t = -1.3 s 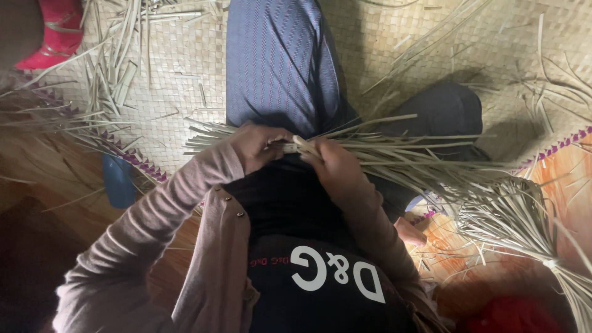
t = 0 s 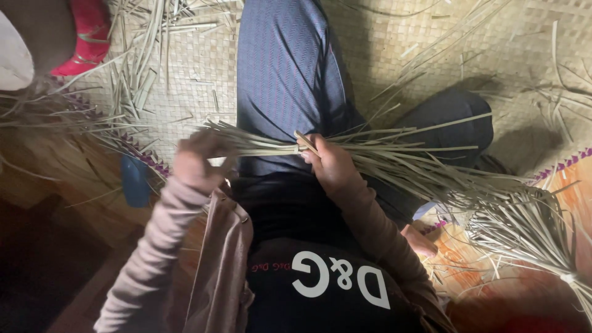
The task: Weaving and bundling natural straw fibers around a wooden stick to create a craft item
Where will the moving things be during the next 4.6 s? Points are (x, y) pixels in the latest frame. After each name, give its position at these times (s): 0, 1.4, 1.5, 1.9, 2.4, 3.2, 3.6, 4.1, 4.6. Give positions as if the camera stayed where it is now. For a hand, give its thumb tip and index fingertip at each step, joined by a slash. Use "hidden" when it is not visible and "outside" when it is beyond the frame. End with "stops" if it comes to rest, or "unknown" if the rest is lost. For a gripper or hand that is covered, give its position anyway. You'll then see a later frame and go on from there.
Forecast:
straw bundle with trimmed end: (347, 153) (348, 179) (349, 177) (365, 179) stops
short flat wooden stick: (307, 143) (448, 96) (437, 93) (423, 75) (435, 121) (448, 101) (485, 95) (419, 117) (480, 114)
single long straw strip: hidden hidden hidden (494, 23) (417, 106) (382, 71) (334, 35) (374, 76) (391, 77)
left hand: (240, 151)/(233, 149) (334, 187)/(358, 165) (336, 190)/(358, 162) (373, 129)/(379, 109) (410, 108)/(409, 99) (339, 51)/(331, 52) outside (396, 91)/(390, 103) (336, 40)/(331, 52)
right hand: (301, 153)/(303, 141) (450, 103)/(432, 82) (429, 88)/(413, 81) (410, 65)/(413, 59) (416, 112)/(422, 116) (429, 104)/(441, 116) (478, 102)/(481, 105) (402, 102)/(413, 85) (449, 115)/(454, 113)

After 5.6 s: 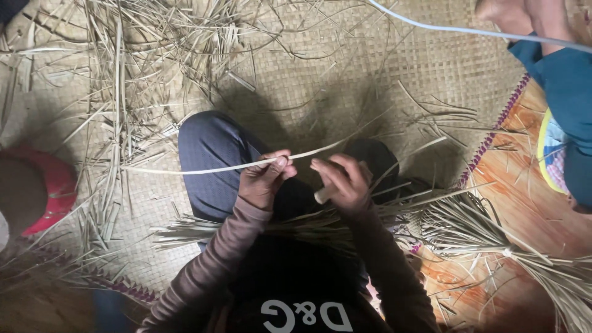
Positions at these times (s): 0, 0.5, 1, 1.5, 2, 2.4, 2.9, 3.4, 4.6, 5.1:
short flat wooden stick: (335, 188) (361, 146) (365, 150) (329, 179) (331, 162) (322, 167) (305, 183) (298, 194) (270, 179) (304, 148)
single long straw strip: (259, 164) (209, 157) (211, 156) (226, 161) (284, 163) (270, 172) (289, 166) (307, 175) (241, 182) (227, 155)
left hand: (285, 161)/(286, 153) (232, 155)/(234, 160) (200, 154)/(201, 157) (270, 160)/(272, 159) (238, 153)/(242, 156) (231, 152)/(233, 151) (282, 171)/(284, 170) (293, 187)/(286, 191) (241, 178)/(235, 176) (96, 156)/(93, 165)
right hand: (319, 163)/(314, 160) (332, 143)/(329, 144) (341, 142)/(339, 141) (298, 181)/(297, 187) (312, 168)/(314, 168) (308, 172)/(317, 153) (300, 169)/(293, 159) (302, 187)/(304, 185) (241, 186)/(235, 178) (308, 154)/(307, 158)

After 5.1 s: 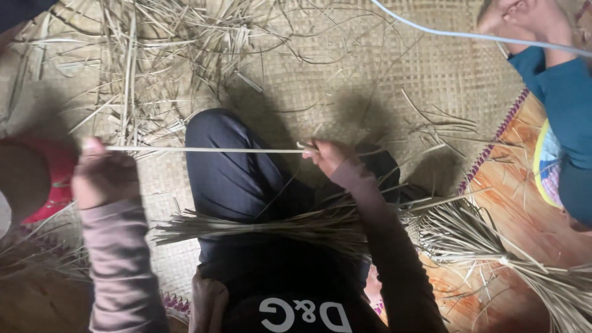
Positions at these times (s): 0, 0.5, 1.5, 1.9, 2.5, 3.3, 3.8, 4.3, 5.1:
short flat wooden stick: (307, 147) (325, 152) (349, 151) (337, 161) (317, 190) (311, 193) (366, 172) (350, 174) (292, 214)
single long straw strip: (231, 150) (274, 140) (237, 157) (251, 156) (262, 166) (254, 175) (265, 163) (285, 156) (246, 189)
left hand: (101, 143)/(98, 152) (231, 161)/(228, 156) (259, 157)/(258, 158) (253, 157)/(249, 160) (293, 183)/(294, 186) (298, 196)/(295, 197) (198, 158)/(203, 159) (103, 157)/(94, 128) (291, 210)/(281, 208)
right hand: (310, 153)/(309, 157) (313, 160)/(315, 169) (356, 154)/(361, 156) (328, 168)/(336, 159) (312, 178)/(304, 175) (306, 194)/(311, 193) (362, 175)/(366, 175) (346, 180)/(346, 175) (292, 207)/(294, 199)

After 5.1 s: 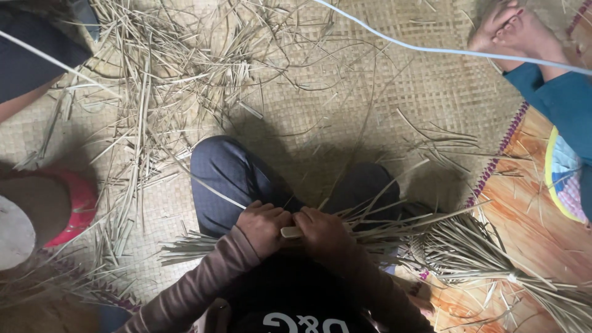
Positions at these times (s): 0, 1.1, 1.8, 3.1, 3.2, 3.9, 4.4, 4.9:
short flat wooden stick: (294, 232) (300, 204) (326, 326) (280, 249) (282, 247) (282, 244) (281, 239) (276, 241)
single long straw strip: (250, 209) (254, 229) (316, 275) (268, 245) (268, 245) (266, 243) (264, 246) (262, 247)
left hand: (293, 228)/(283, 227) (296, 248)/(293, 248) (279, 289)/(287, 281) (260, 248)/(262, 244) stops
right hand: (294, 226)/(297, 218) (283, 205)/(279, 197) (300, 289)/(300, 275) (273, 252)/(279, 249) (275, 251)/(281, 246) (271, 244)/(284, 244) (268, 241)/(281, 245) (269, 243)/(279, 244)

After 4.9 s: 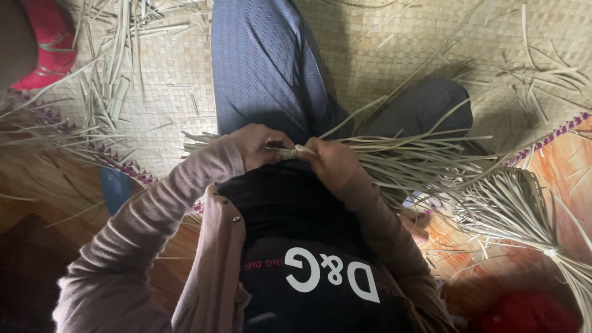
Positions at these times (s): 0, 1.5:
right hand: (299, 153)/(309, 154) (297, 152)/(303, 141)

